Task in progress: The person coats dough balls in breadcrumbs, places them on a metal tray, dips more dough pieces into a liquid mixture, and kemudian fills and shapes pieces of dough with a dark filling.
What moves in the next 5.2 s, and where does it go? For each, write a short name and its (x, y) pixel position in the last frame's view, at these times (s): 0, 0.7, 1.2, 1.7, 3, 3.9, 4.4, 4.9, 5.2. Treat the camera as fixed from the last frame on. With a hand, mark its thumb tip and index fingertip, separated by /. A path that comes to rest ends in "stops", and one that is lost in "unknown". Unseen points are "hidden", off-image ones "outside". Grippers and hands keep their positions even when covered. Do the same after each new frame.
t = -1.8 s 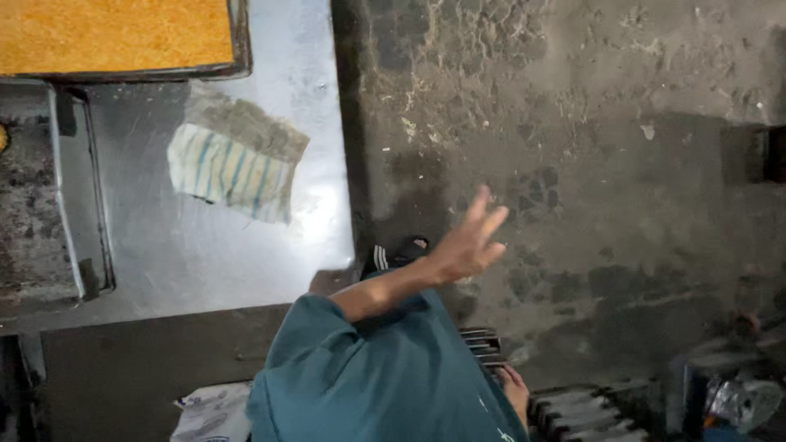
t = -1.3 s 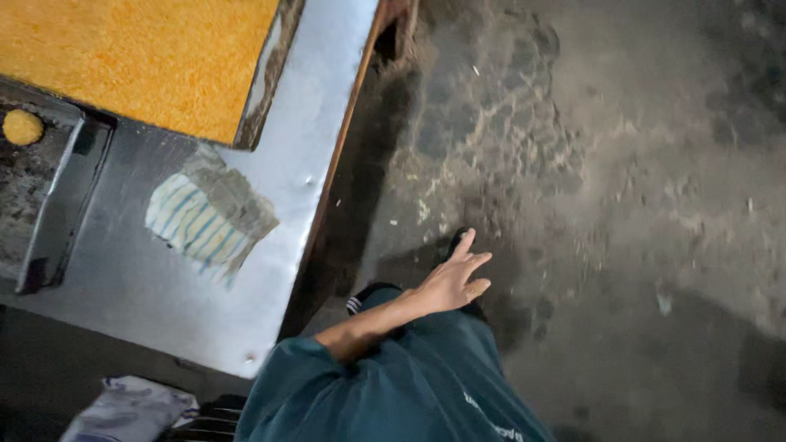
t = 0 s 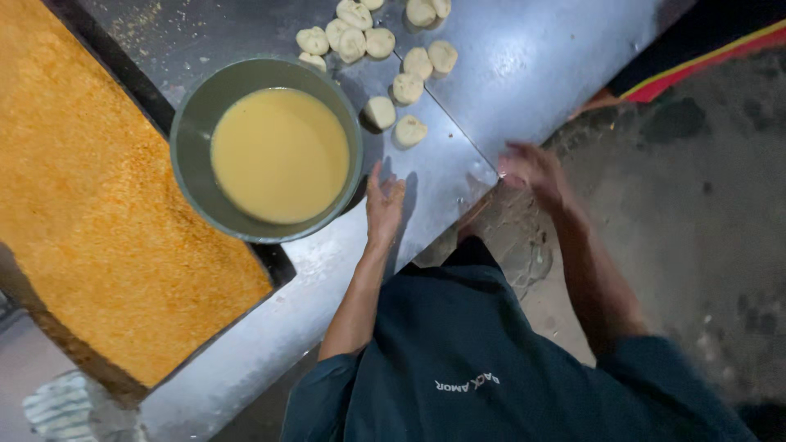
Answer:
handful of pale dough pieces: (409, 92) (423, 89) (343, 109) (268, 126) hidden hidden hidden hidden hidden
round pale dough piece: hidden hidden hidden hidden (396, 59) (436, 122) (381, 44) stops
left hand: (403, 184)/(379, 165) (406, 102)/(382, 99) (322, 115)/(299, 107) (268, 145)/(236, 147) (399, 144)/(386, 140) (425, 193)/(420, 184) (387, 30)/(374, 23) outside outside
right hand: (512, 160)/(509, 147) (421, 100)/(405, 67) (366, 106)/(344, 84) (329, 130)/(303, 113) (406, 37)/(410, 36) (428, 116)/(422, 102) outside outside outside

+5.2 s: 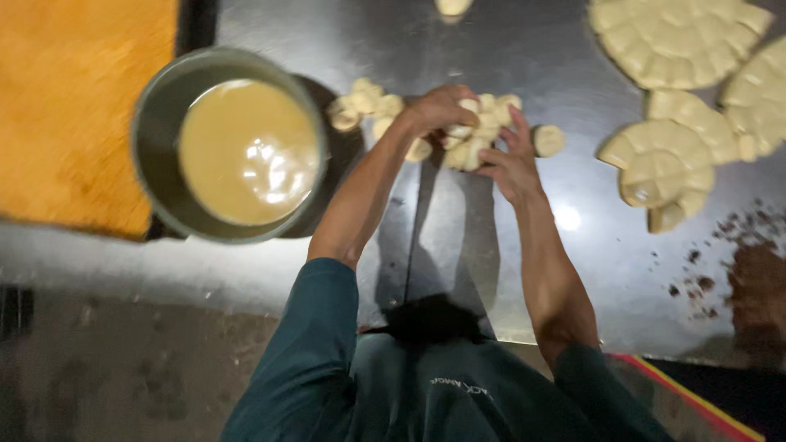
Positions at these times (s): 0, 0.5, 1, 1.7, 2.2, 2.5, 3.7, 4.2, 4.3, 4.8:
tray of orange breadcrumbs: (80, 110) (80, 110) (80, 110) (80, 110) (80, 110) (80, 110) (80, 110) (80, 110) (80, 110) (29, 55)
large handful of pale dough pieces: (479, 129) (245, 154) (243, 139) hidden hidden hidden hidden hidden hidden hidden
small handful of pale dough pieces: (393, 123) (393, 123) (388, 117) (394, 132) (528, 168) (350, 165) hidden hidden hidden hidden
few pale dough pieces: (355, 104) (355, 104) (359, 89) (354, 96) (410, 115) (301, 137) hidden hidden hidden hidden
round pale dough piece: (453, 7) (453, 7) (453, 7) (453, 7) (453, 7) (453, 7) outside (200, 138) (200, 168) hidden
left hand: (475, 123)/(478, 104) (223, 137)/(234, 136) (336, 142)/(332, 105) (363, 93)/(342, 80) (410, 124)/(407, 115) (285, 152)/(270, 142) (65, 244)/(70, 248) (69, 207)/(76, 215) (62, 202)/(72, 208) outside
right hand: (478, 155)/(507, 106) (255, 179)/(248, 116) (387, 116)/(416, 80) (387, 132)/(398, 116) (527, 153)/(538, 137) (343, 154)/(343, 130) outside (222, 164)/(213, 144) (212, 179)/(204, 158) outside

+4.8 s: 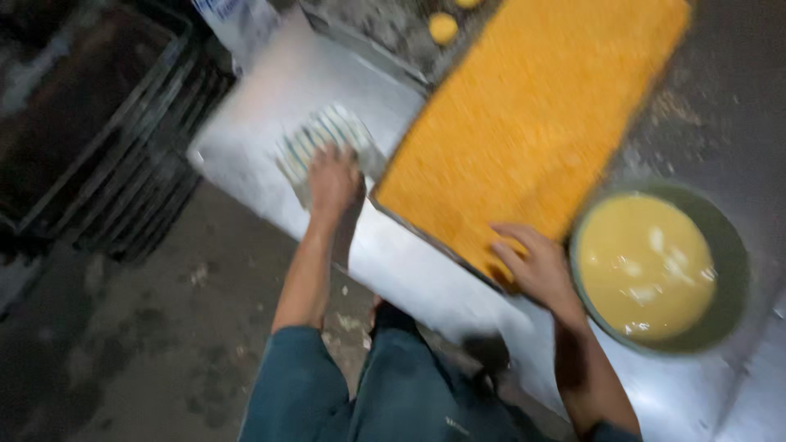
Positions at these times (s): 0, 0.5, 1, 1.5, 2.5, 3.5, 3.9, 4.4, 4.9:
striped cloth: (325, 150) (314, 175) (305, 176) stops
tray of orange breadcrumbs: (534, 123) (505, 135) stops
dark metal baking tray: (399, 27) outside (383, 24) stops
left hand: (359, 165)/(349, 143) (330, 197)/(324, 172) (454, 197)/(463, 178) (619, 242)/(625, 217) (668, 216)/(656, 214) (589, 174)/(592, 159) (640, 225)/(628, 221) (617, 232)/(598, 241) (668, 230)/(655, 225)
right hand: (498, 239)/(500, 221) (397, 72)/(396, 70) (522, 181)/(551, 150) (628, 275)/(650, 242) (692, 223)/(664, 220) (672, 199)/(670, 192) (639, 226)/(639, 228) (642, 247)/(615, 251) (678, 245)/(668, 232)

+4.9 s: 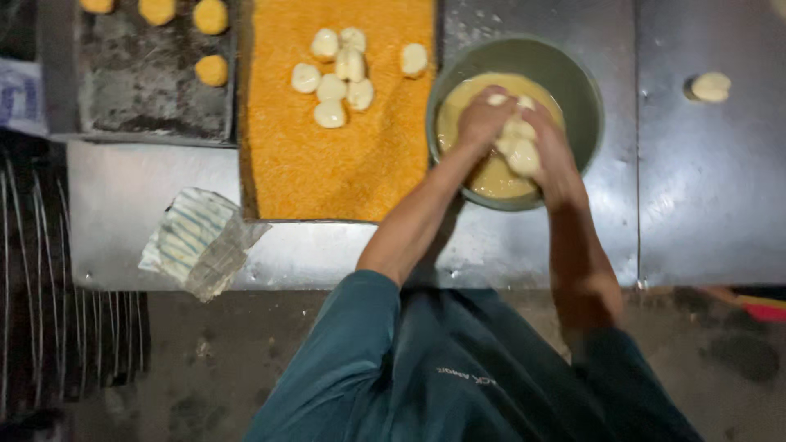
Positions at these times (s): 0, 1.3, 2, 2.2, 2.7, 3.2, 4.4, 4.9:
striped cloth: (203, 242) (203, 242) (203, 242) (203, 242) (203, 242) (203, 242) (181, 220) (172, 228)
torn dough piece with dark filling: hidden hidden hidden hidden (412, 61) (412, 61) (412, 61) (395, 73)
left hand: (516, 106)/(508, 105) (490, 129)/(495, 113) (512, 138)/(504, 129) (519, 149)/(511, 144) (309, 114)/(308, 102) (266, 167)/(262, 150) (159, 209)/(168, 203) (171, 276)/(158, 264)
right hand: (525, 118)/(515, 109) (501, 165)/(499, 152) (487, 162)/(492, 140) (495, 171)/(501, 147) (373, 152)/(385, 124) (350, 149)/(353, 141) (175, 238)/(175, 224) (390, 77)/(391, 55)

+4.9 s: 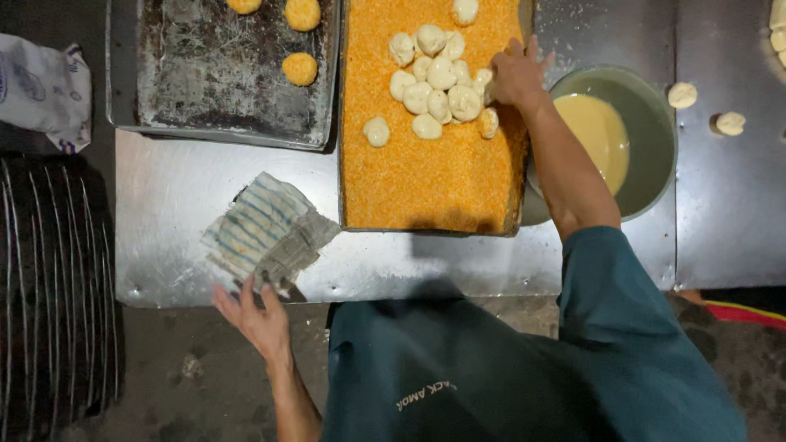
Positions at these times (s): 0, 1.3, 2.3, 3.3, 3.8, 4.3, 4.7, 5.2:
striped cloth: (268, 233) (273, 221) (262, 208) stops
torn dough piece with dark filling: (486, 83) (556, 241) (556, 224) stops
left hand: (270, 286)/(253, 273) (299, 232)/(270, 209) (404, 97)/(374, 81) (420, 24)/(402, 22) (431, 63)/(418, 62) (417, 85)/(384, 78) (417, 138)/(387, 125) (418, 44)/(391, 42)
right hand: (488, 88)/(491, 67) (557, 245)/(563, 229) (476, 91)/(477, 91) (444, 2)/outside (467, 63)/(462, 67) (462, 100)/(459, 101) (426, 157)/(433, 144) (460, 57)/(455, 71)

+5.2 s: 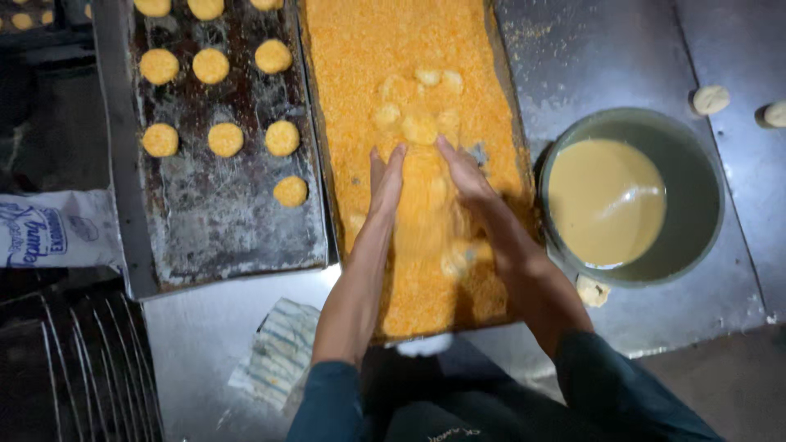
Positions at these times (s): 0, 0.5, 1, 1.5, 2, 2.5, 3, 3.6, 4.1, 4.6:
left hand: (397, 147)/(372, 145) (391, 96)/(395, 98) (383, 101)/(370, 101) (391, 160)/(379, 161) (398, 207)/(373, 192) (415, 257)/(393, 233) (385, 177)/(357, 163) (408, 120)/(393, 113) (395, 57)/(389, 57) (395, 100)/(395, 103)
right hand: (445, 139)/(446, 146) (454, 99)/(435, 94) (427, 68)/(424, 73) (474, 167)/(476, 162) (478, 205)/(477, 195) (456, 257)/(459, 237) (457, 159)/(478, 139) (437, 111)/(435, 113) (402, 54)/(412, 58) (431, 84)/(421, 95)

